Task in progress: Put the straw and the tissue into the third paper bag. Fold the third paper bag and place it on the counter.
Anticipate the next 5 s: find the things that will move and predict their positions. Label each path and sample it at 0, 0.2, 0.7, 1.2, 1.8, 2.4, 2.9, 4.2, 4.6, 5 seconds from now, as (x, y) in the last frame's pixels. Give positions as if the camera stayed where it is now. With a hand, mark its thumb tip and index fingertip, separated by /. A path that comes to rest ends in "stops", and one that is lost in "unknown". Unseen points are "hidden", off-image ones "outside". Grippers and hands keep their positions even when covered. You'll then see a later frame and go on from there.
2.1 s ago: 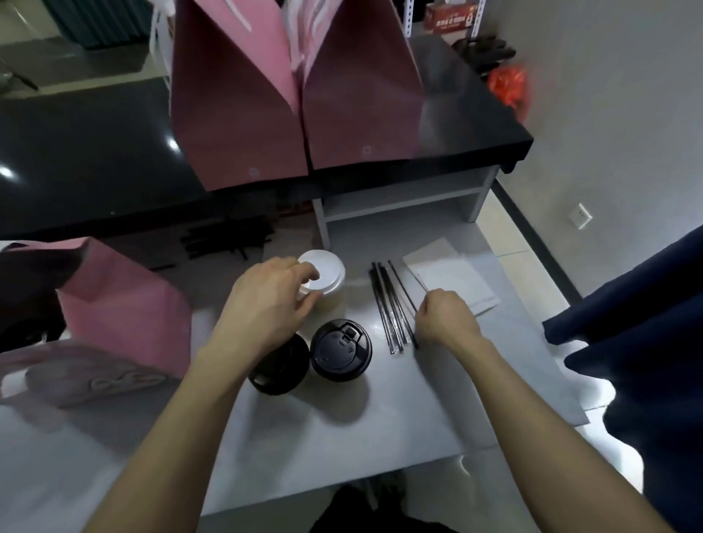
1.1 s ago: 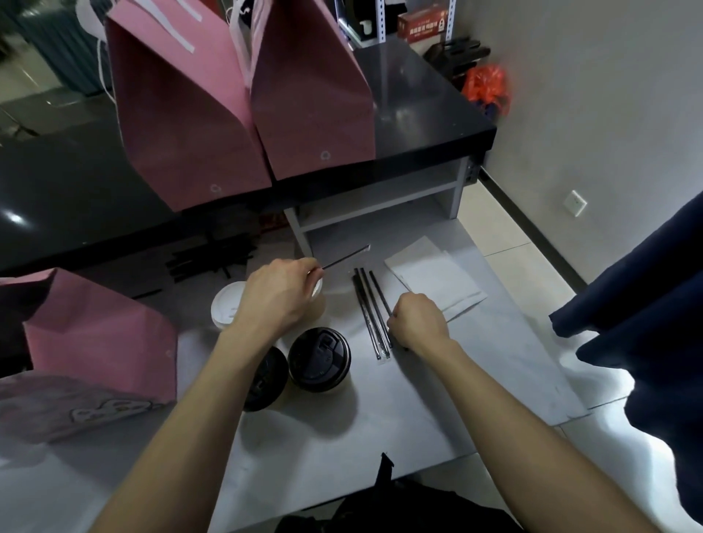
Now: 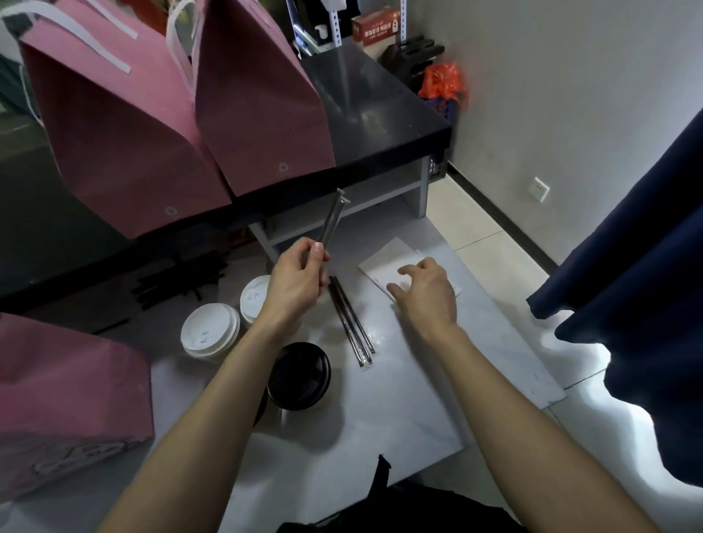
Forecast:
pink cat-print paper bag: (70, 401) (70, 401) (70, 401) (70, 401) (70, 401) (70, 401) (70, 401) outside outside outside
pair of wrapped black straws: (330, 224) (329, 229) (348, 229) (313, 225) (353, 238) (339, 211) (249, 253) hidden hidden hidden
white paper tissues: (393, 265) (393, 267) (370, 267) (337, 261) (384, 271) (390, 245) (122, 235) hidden hidden hidden
left hand: (316, 245)/(326, 263) (311, 245)/(325, 264) (365, 272)/(357, 242) (325, 256)/(318, 253) (358, 277)/(351, 270) (330, 242)/(334, 252) (262, 280)/(251, 266) outside outside outside
right hand: (395, 285)/(403, 278) (399, 288)/(402, 287) (377, 258)/(376, 258) (404, 290)/(407, 287) (419, 233)/(412, 236) (397, 240)/(397, 248) (250, 227)/(255, 230) outside outside outside/(24, 379)

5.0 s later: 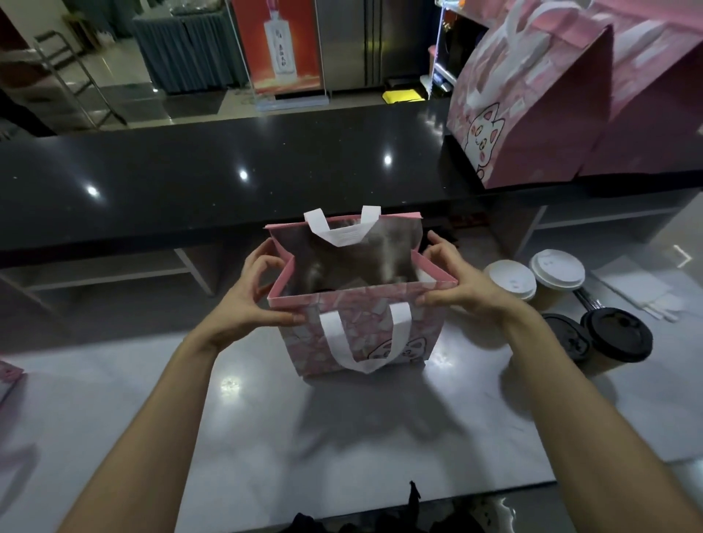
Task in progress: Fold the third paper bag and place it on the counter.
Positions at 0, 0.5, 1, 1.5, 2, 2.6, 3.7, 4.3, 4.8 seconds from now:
left hand: (304, 319)/(296, 272) (297, 291)/(269, 259) (292, 273)/(275, 257) (301, 273)/(287, 251) (295, 276)/(296, 265) (290, 263)/(293, 260) (343, 277)/(337, 268) (288, 276)/(297, 265) (273, 267)/(294, 262)
right hand: (416, 306)/(416, 273) (400, 281)/(419, 251) (406, 276)/(414, 243) (398, 266)/(409, 245) (408, 264)/(407, 261) (402, 224)/(405, 241) (349, 285)/(359, 276) (405, 272)/(408, 269) (418, 277)/(409, 274)

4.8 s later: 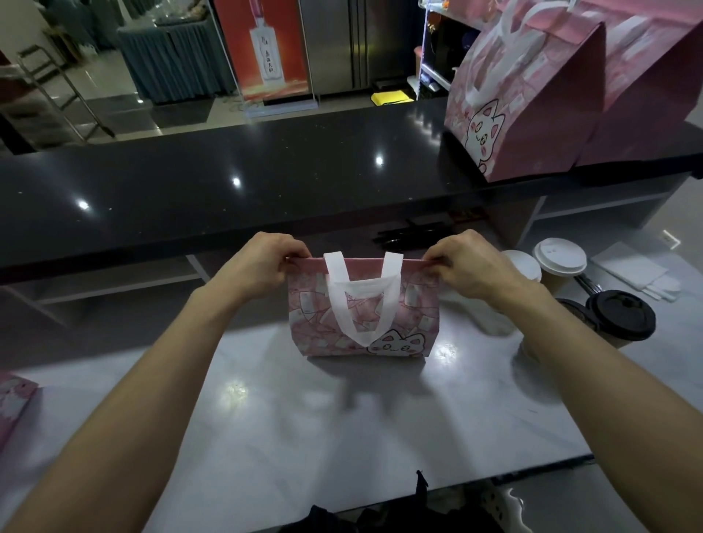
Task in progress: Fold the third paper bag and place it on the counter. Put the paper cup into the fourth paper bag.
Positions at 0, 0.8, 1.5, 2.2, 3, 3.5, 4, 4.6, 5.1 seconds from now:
pink cat-print paper bag: (364, 308) (389, 335) (385, 345) (433, 118) (439, 115) (449, 112) (443, 112) (437, 110) (437, 110)
left hand: (286, 267)/(306, 261) (312, 374)/(314, 324) (391, 435)/(343, 332) (423, 206)/(369, 111) (431, 164)/(384, 115) (445, 159)/(395, 115) (433, 162)/(385, 114) (325, 302)/(311, 274) (69, 418)/(65, 395)
right hand: (428, 269)/(420, 267) (394, 371)/(419, 322) (403, 423)/(425, 322) (441, 200)/(476, 113) (452, 269)/(464, 229) (446, 309)/(454, 289) (452, 305)/(457, 287) (396, 317)/(392, 285) (175, 386)/(179, 347)

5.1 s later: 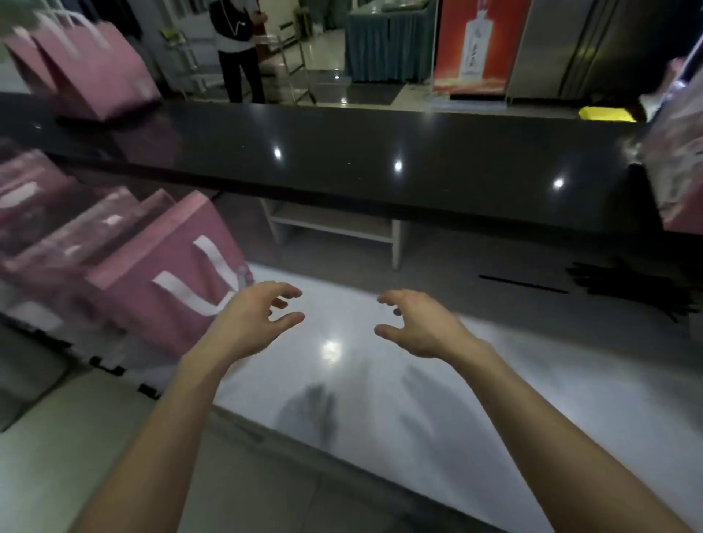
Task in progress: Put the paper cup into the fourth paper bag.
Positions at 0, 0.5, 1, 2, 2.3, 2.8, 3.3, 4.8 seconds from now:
pink cat-print paper bag: (176, 277) (108, 274) (144, 264) (308, 382) (498, 438) (657, 396) (670, 367) (698, 368)
paper cup with white lid: outside outside outside outside outside outside outside (638, 370)
left hand: (302, 313)/(301, 295) (68, 240)/(73, 231) (91, 222)/(94, 213) (316, 251)/(322, 257) (453, 288)/(469, 295) (591, 267)/(618, 267) (614, 263)/(628, 264) (662, 397)/(616, 275)
right hand: (373, 326)/(379, 296) (154, 230)/(203, 223) (184, 235)/(205, 208) (451, 322)/(466, 309) (678, 505)/(681, 484) outside outside (656, 401)/(617, 330)

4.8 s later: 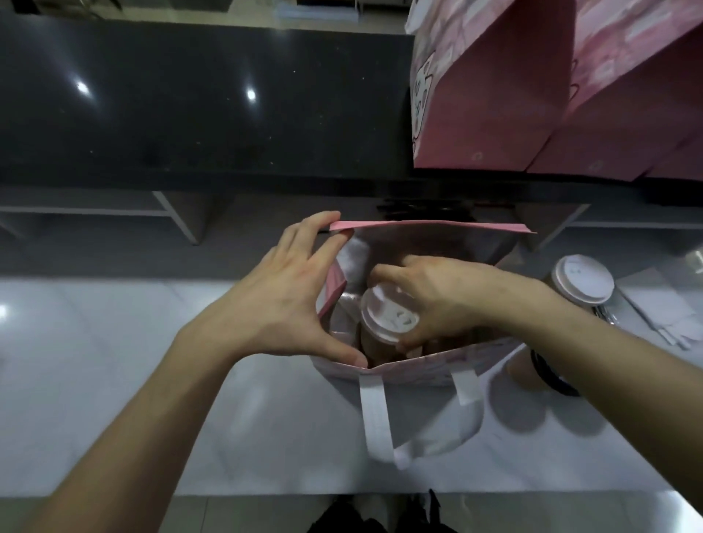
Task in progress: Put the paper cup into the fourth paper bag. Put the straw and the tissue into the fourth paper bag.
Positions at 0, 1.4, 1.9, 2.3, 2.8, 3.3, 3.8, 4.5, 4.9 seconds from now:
pink cat-print paper bag: (417, 313) (419, 329) (419, 329) (407, 319) (414, 312) (406, 310) (404, 315) (312, 295) (312, 295)
paper cup with white lid: (389, 318) (367, 303) stops
paper cup with black lid: (543, 371) (543, 371) (590, 296) (512, 258) (416, 301) (412, 313) (416, 307) (467, 315) (505, 321)
left hand: (371, 364)/(352, 230) (496, 285)/(495, 255) (486, 273)/(486, 252) (380, 317)/(380, 242) (396, 364)/(382, 229) (400, 361)/(386, 229) (394, 324)/(387, 239) (661, 288)/(647, 238) (645, 314)/(620, 282)
right hand: (400, 346)/(373, 282) (594, 281)/(562, 269) (578, 318)/(581, 261) (506, 264)/(479, 186) (427, 334)/(404, 261) (436, 346)/(392, 267) (425, 341)/(405, 271) (684, 276)/(676, 266) (609, 335)/(625, 349)

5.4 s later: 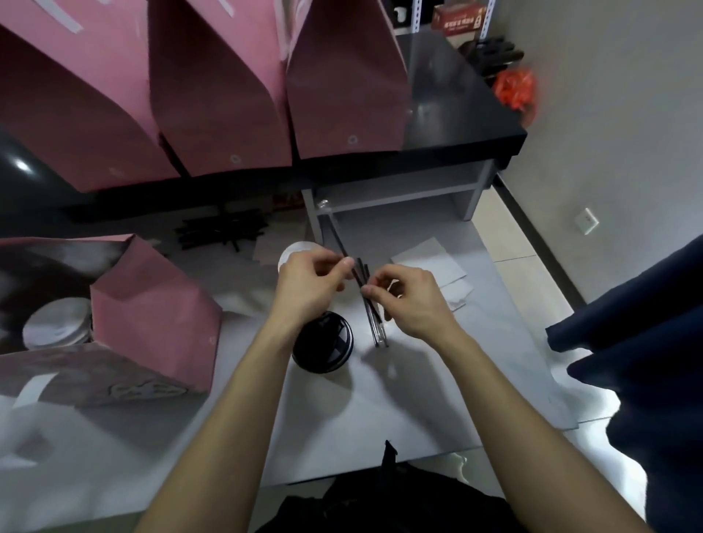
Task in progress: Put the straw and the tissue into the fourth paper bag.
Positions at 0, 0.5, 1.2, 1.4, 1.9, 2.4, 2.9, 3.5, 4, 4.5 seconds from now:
pair of wrapped black straws: (347, 255) (329, 258) (375, 242) (356, 231) (362, 217) (363, 209) (350, 205) (363, 204) (404, 212) (368, 193)
white paper tissues: (432, 264) (432, 264) (432, 264) (420, 264) (423, 252) (396, 238) (381, 243) (405, 244) (422, 212) (368, 168)
left hand: (347, 257)/(346, 266) (330, 256)/(334, 265) (383, 253)/(379, 262) (364, 242)/(365, 253) (367, 245)/(371, 242) (384, 241)/(376, 237) (370, 243)/(361, 237) (394, 222)/(382, 222) (403, 223)/(403, 231) (330, 207)/(332, 198)
right hand: (363, 289)/(371, 295) (399, 328)/(396, 332) (384, 272)/(389, 280) (422, 267)/(426, 264) (436, 251)/(437, 252) (422, 262)/(426, 259) (424, 244)/(426, 247) (421, 235)/(416, 234) (431, 204)/(434, 228) (376, 161)/(376, 162)

